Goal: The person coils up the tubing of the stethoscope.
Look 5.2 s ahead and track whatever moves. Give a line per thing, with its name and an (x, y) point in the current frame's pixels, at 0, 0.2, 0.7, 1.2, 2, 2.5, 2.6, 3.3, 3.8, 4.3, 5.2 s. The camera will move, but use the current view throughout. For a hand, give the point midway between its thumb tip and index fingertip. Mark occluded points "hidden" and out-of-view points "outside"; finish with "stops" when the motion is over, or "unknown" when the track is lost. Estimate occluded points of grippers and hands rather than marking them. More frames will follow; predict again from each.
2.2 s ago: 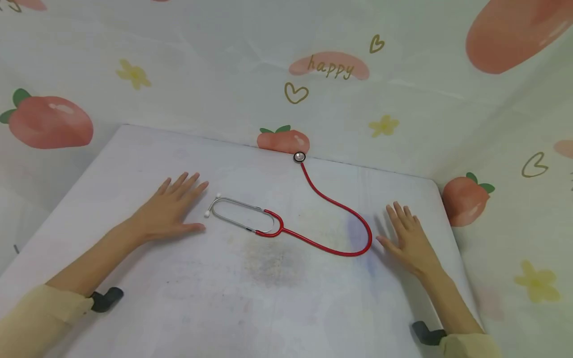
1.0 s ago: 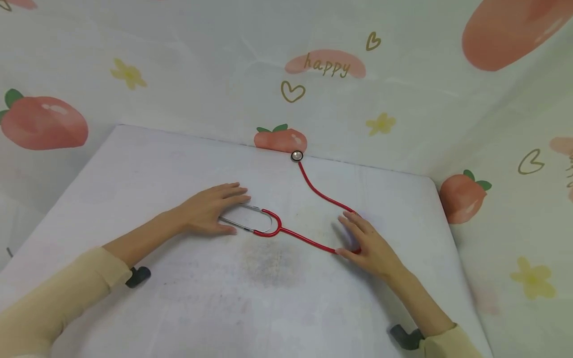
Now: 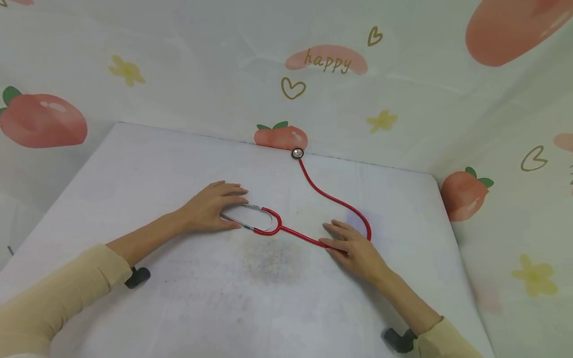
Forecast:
red stethoscope: (282, 227) (283, 224) (286, 214) (289, 209) (299, 223) (305, 223) (307, 223) (299, 213) (294, 217) (291, 218) (288, 199)
left hand: (239, 216) (239, 214) (240, 207) (242, 203) (252, 214) (259, 219) (261, 220) (271, 214) (275, 220) (272, 226) (260, 208)
right hand: (322, 248) (324, 247) (334, 236) (344, 221) (337, 200) (321, 191) (318, 190) (295, 189) (283, 197) (282, 199) (311, 178)

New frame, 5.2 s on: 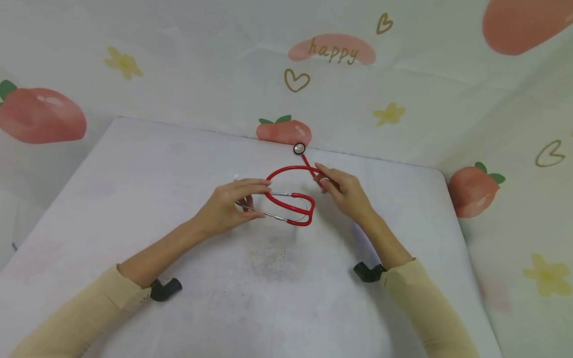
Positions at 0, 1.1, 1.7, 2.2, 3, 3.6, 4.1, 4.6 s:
red stethoscope: (291, 197) (285, 181) (276, 173) (277, 181) (278, 185) (276, 188) (279, 193) (281, 195)
left hand: (263, 206) (252, 184) (239, 170) (243, 177) (249, 183) (250, 188) (255, 194) (261, 199)
right hand: (315, 174) (303, 205) (304, 211) (302, 210) (293, 202) (299, 190) (298, 179) (294, 167)

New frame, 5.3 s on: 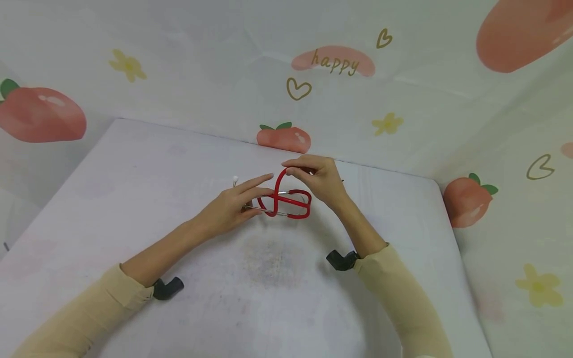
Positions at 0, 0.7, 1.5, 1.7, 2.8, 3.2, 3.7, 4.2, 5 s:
red stethoscope: (280, 199) (283, 204) (284, 205) (282, 203) (274, 186) (273, 188) (269, 182) (259, 173) (267, 184)
left hand: (264, 206) (265, 204) (266, 208) (265, 205) (256, 189) (257, 190) (249, 182) (240, 173) (251, 183)
right hand: (284, 169) (276, 178) (275, 184) (277, 182) (290, 204) (282, 214) (287, 215) (296, 218) (290, 222)

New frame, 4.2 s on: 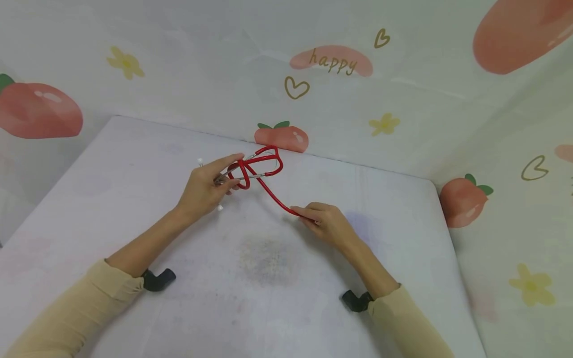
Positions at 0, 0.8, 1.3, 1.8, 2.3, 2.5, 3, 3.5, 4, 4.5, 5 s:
red stethoscope: (256, 172) (265, 183) (266, 188) (272, 201) (279, 207) (280, 206) (282, 212) (284, 210) (282, 202) (279, 190) (274, 182)
left hand: (237, 172) (248, 181) (252, 186) (259, 200) (262, 208) (263, 209) (266, 213) (268, 212) (267, 206) (262, 194) (259, 186)
right hand: (293, 217) (287, 221) (279, 219) (287, 199) (296, 180) (298, 174) (298, 173) (295, 175) (291, 186) (284, 195) (281, 198)

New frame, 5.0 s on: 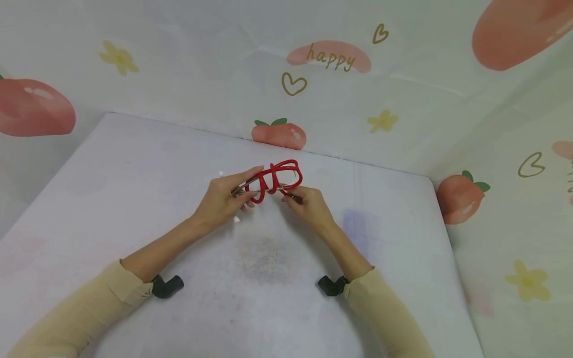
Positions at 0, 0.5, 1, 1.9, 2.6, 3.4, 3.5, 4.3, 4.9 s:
right hand: (279, 196) (284, 188) (287, 193) (294, 189) (300, 175) (296, 172) (296, 172) (295, 176) (291, 176)

